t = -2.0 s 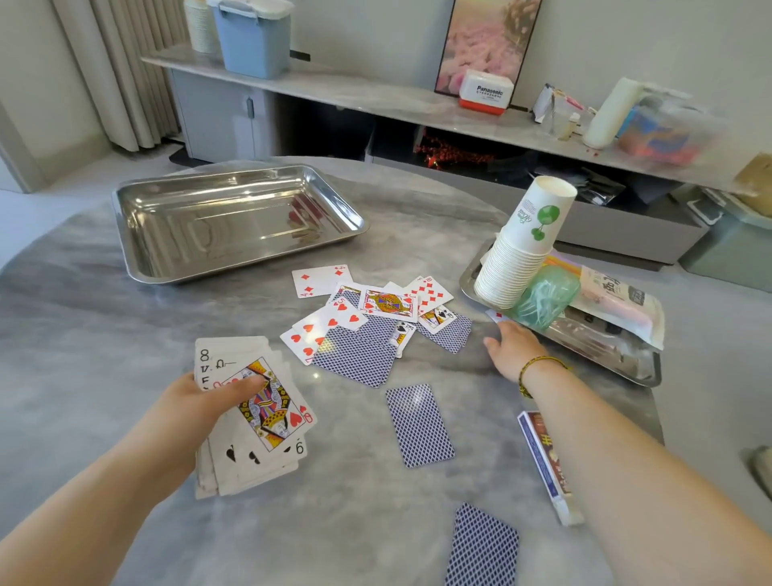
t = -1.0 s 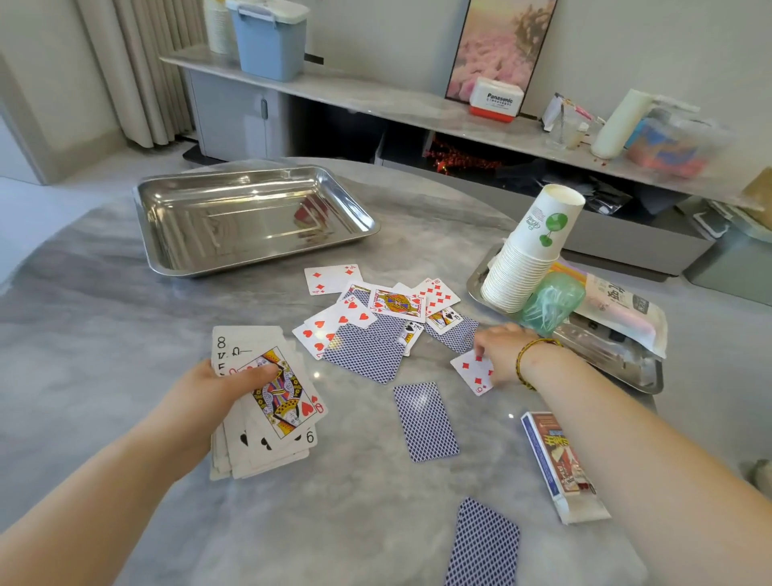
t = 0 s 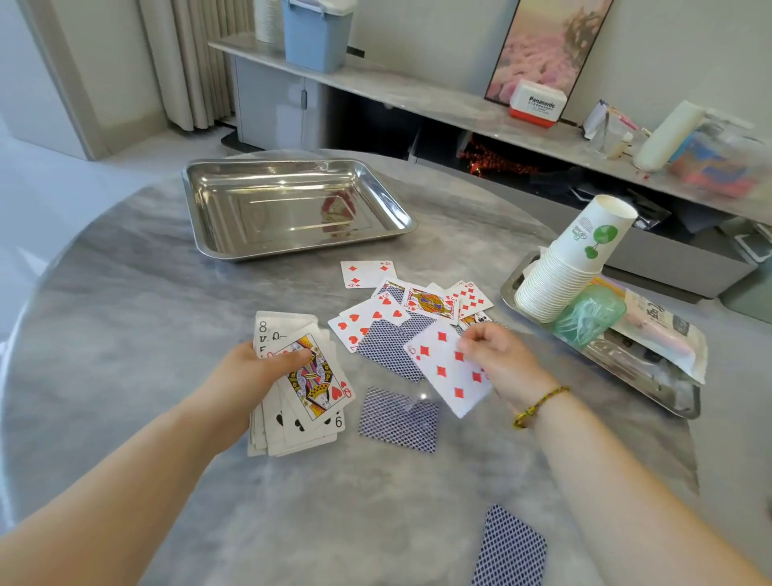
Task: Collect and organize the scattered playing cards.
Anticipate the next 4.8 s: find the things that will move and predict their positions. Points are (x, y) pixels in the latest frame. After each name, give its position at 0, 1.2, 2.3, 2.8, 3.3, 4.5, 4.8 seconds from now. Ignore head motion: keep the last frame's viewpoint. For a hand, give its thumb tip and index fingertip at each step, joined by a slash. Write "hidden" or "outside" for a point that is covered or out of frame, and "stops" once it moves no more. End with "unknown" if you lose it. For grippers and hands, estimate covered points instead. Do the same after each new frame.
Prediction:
stack of playing cards: (298, 385) (260, 353) (256, 356) (260, 360) (263, 364) (261, 360) (257, 359)
six of diamonds card: (450, 367) (275, 345) hidden hidden hidden hidden hidden
five and seven of hearts cards: (369, 319) (361, 339) (266, 344) (273, 350) (275, 355) (241, 364) (240, 366)
jack of hearts card: (429, 303) (429, 303) (429, 303) (420, 309) (411, 330) (278, 349) (275, 348)
pile of blue-backed playing cards: (393, 346) (400, 362) (378, 389) stops
left hand: (312, 354)/(315, 355) (269, 319)/(268, 316) (265, 323)/(270, 320) (269, 328)/(276, 325) (273, 330)/(277, 329) (272, 327)/(276, 327) (269, 327)/(271, 325)
right hand: (452, 343)/(462, 343) (351, 346)/(363, 321) (303, 273)/(312, 288) (409, 314)/(422, 291) (403, 326)/(412, 325) (365, 288)/(371, 254) (378, 272)/(375, 276)

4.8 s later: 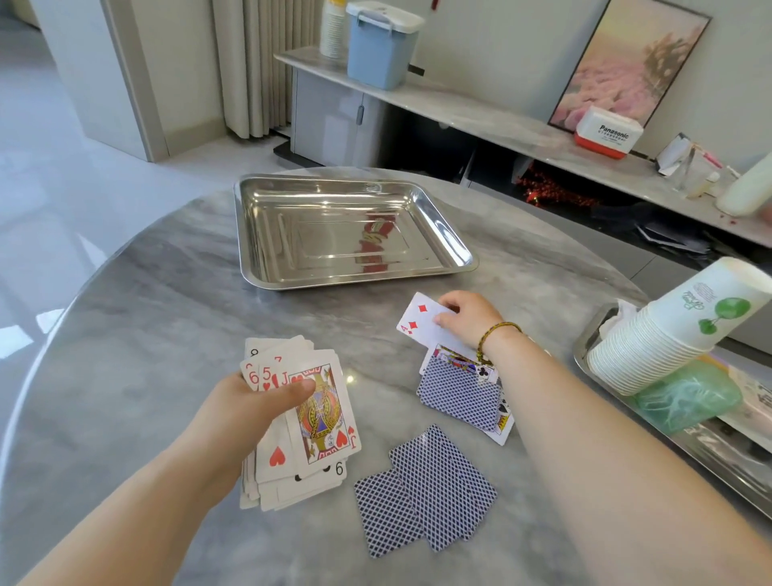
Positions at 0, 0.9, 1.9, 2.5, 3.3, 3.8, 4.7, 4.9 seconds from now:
stack of playing cards: (297, 423) (303, 428) (304, 429) (313, 433) (314, 425) stops
four of diamonds card: (433, 325) (317, 420) (320, 423) (331, 421) hidden hidden hidden hidden
bunch of black face cards: (468, 389) (467, 385) (463, 413) (403, 389) (317, 428) stops
bunch of cards with ten of diamonds: (543, 372) (543, 372) (543, 372) (543, 372) (534, 375) (538, 383) (563, 356) (587, 332)
left hand: (314, 383)/(316, 381) (322, 385)/(322, 385) (325, 384)/(321, 384) (331, 381)/(334, 386) (330, 392)/(330, 385) stops
right hand: (434, 316)/(431, 320) (464, 357)/(463, 343) (453, 394)/(481, 394) (404, 365)/(416, 366) (517, 381)/(535, 366) (530, 381)/(548, 360) (586, 347)/(581, 340) (612, 331)/(616, 328)

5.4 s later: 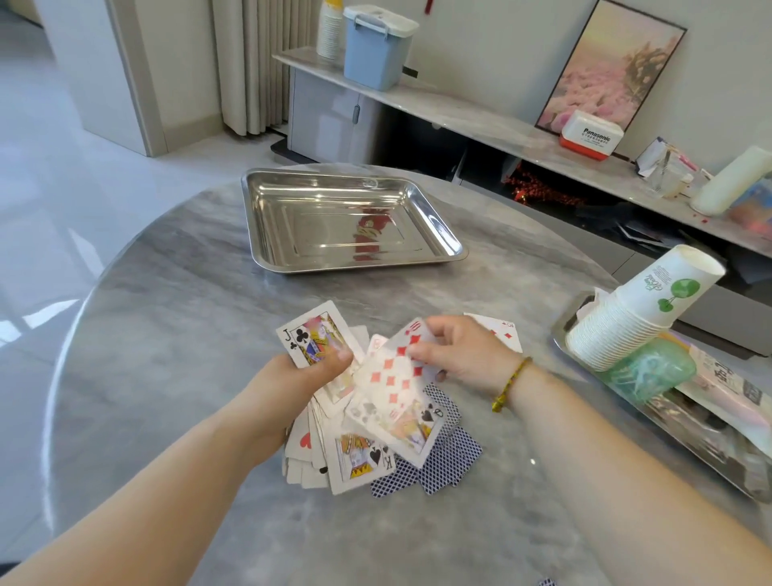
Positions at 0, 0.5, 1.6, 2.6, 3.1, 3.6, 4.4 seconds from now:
stack of playing cards: (328, 401) (327, 379) (351, 382) (338, 394) (328, 403) (324, 392) (361, 399)
bunch of black face cards: (338, 393) (306, 349) (330, 359) hidden hidden hidden hidden
bunch of cards with ten of diamonds: (397, 388) (346, 349) (363, 377) (341, 406) (332, 417) (328, 402) (368, 404)
left hand: (353, 357)/(360, 363) (340, 350)/(341, 345) (365, 391)/(372, 378) (367, 415)/(355, 404) (357, 434)/(346, 412) (348, 424)/(341, 402) (367, 433)/(413, 415)
right hand: (405, 349)/(401, 347) (357, 354)/(349, 345) (368, 356)/(346, 341) (349, 355)/(343, 350) (337, 352)/(331, 345) (343, 344)/(337, 326) (363, 361)/(363, 373)

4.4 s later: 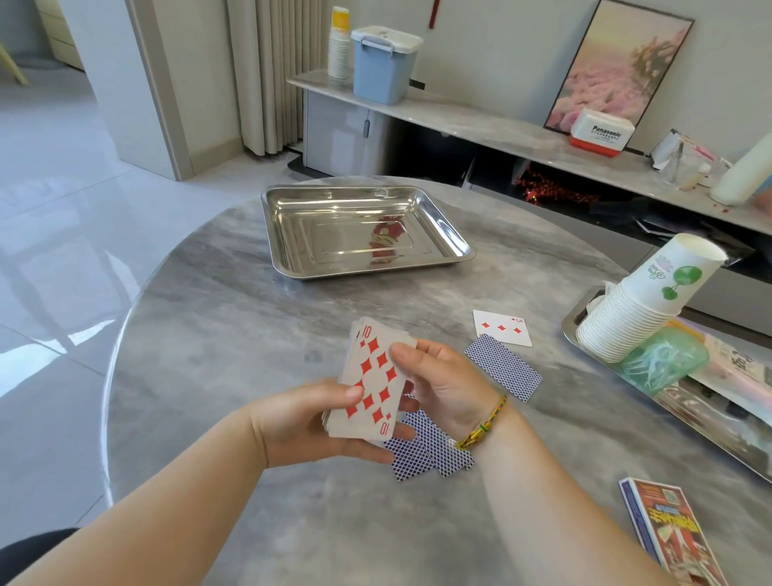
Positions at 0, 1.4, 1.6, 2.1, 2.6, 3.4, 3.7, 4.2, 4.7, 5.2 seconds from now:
stack of playing cards: (370, 382) (354, 390) (353, 387) (344, 357) (344, 359) (349, 362) (363, 380) (378, 411) (383, 428) (339, 365)
bunch of cards with ten of diamonds: (374, 382) (362, 394) (360, 390) (351, 357) (351, 359) (357, 362) hidden hidden hidden hidden
three of diamonds card: (502, 327) (502, 327) (502, 327) (500, 327) (507, 345) (511, 314) (384, 376) (384, 413) (389, 430) (345, 367)
pile of blue-backed playing cards: (448, 451) (448, 451) (448, 451) (448, 451) (448, 451) (448, 451) (448, 451) (448, 451) (448, 451) (436, 415)
left hand: (373, 405)/(418, 396) (347, 394)/(402, 390) (362, 404)/(404, 386) (355, 378)/(376, 344) (361, 381)/(376, 346) (364, 382)/(381, 345) (378, 413)/(412, 385) (395, 455)/(426, 409) (404, 466)/(432, 435) (357, 368)/(379, 358)
right hand: (371, 349)/(372, 360) (331, 442)/(330, 315) (334, 465)/(346, 304) (512, 325)/(502, 311) (496, 347)/(517, 345) (524, 320)/(518, 313) (389, 375)/(396, 366) (384, 399)/(410, 363) (384, 410)/(398, 408) (417, 412)/(450, 370)

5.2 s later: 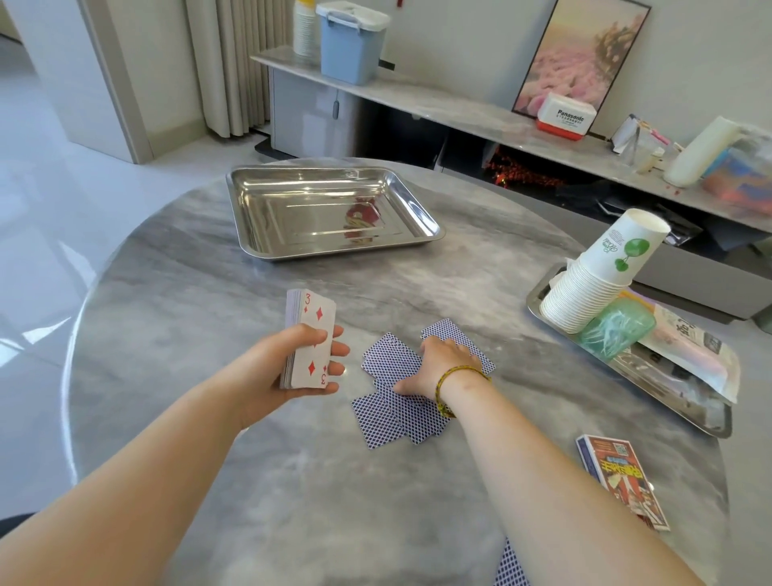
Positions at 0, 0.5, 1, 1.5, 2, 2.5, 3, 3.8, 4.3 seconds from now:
stack of playing cards: (309, 340) (308, 339) (304, 341) (300, 342) (305, 346) (330, 365) (323, 348) (332, 368) (319, 354)
three of diamonds card: (315, 341) (313, 342) (307, 348) (301, 350) (308, 353) hidden hidden hidden hidden
blue-backed playing card: (380, 419) (373, 441) (372, 452) (371, 463) (395, 437) hidden hidden hidden hidden
pile of blue-backed playing cards: (407, 387) (404, 435) (401, 450) (403, 460) (420, 433) (389, 355) (337, 341) (341, 369) (324, 354)
left hand: (326, 341)/(349, 332) (328, 342)/(348, 333) (325, 343)/(345, 335) (320, 343)/(341, 335) (339, 345)/(345, 334) (363, 345)/(376, 341) (353, 340)/(376, 347) (350, 377)/(372, 364) (343, 362)/(362, 353)
right hand: (389, 385)/(421, 345) (383, 435)/(417, 385) (382, 452)/(398, 395) (383, 462)/(406, 405) (408, 421)/(408, 396) (388, 341)/(397, 332) (324, 378)/(326, 319) (321, 425)/(324, 303) (362, 376)/(388, 301)

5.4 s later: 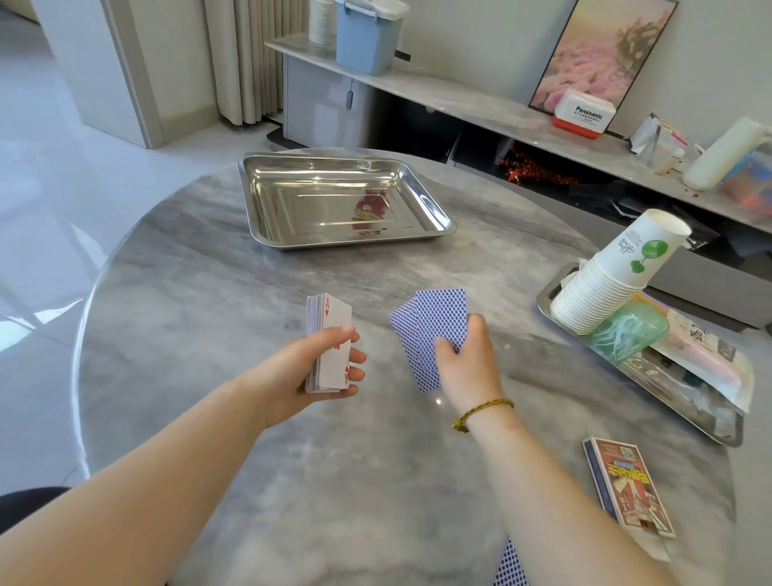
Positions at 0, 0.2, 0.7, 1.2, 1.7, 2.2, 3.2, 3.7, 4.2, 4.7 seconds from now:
stack of playing cards: (328, 343) (329, 339) (326, 342) (347, 371) (349, 372) (347, 405) (450, 439) (452, 430) (479, 446) (460, 440)
pair of blue-backed playing cards: (432, 335) (378, 331) (332, 346) (358, 377) (362, 387) (370, 438) hidden hidden hidden hidden
blue-backed playing cards: (510, 568) (510, 568) (510, 568) (510, 568) (510, 568) outside (500, 445) (491, 441) (520, 467) (487, 455)
left hand: (367, 330)/(367, 338) (353, 317)/(372, 326) (345, 318)/(364, 331) (373, 360)/(395, 369) (369, 379)/(391, 379) (371, 413)/(394, 410) (500, 483)/(495, 463) (468, 477)/(476, 424) (471, 461)/(478, 444) (470, 461)/(459, 414)
right hand: (441, 334)/(444, 325) (387, 324)/(392, 315) (285, 407)/(320, 318) (328, 424)/(347, 292) (484, 527)/(492, 418) outside/(542, 508) (454, 469)/(460, 452) (540, 415)/(493, 391) (530, 401)/(507, 392) (494, 407)/(472, 398)

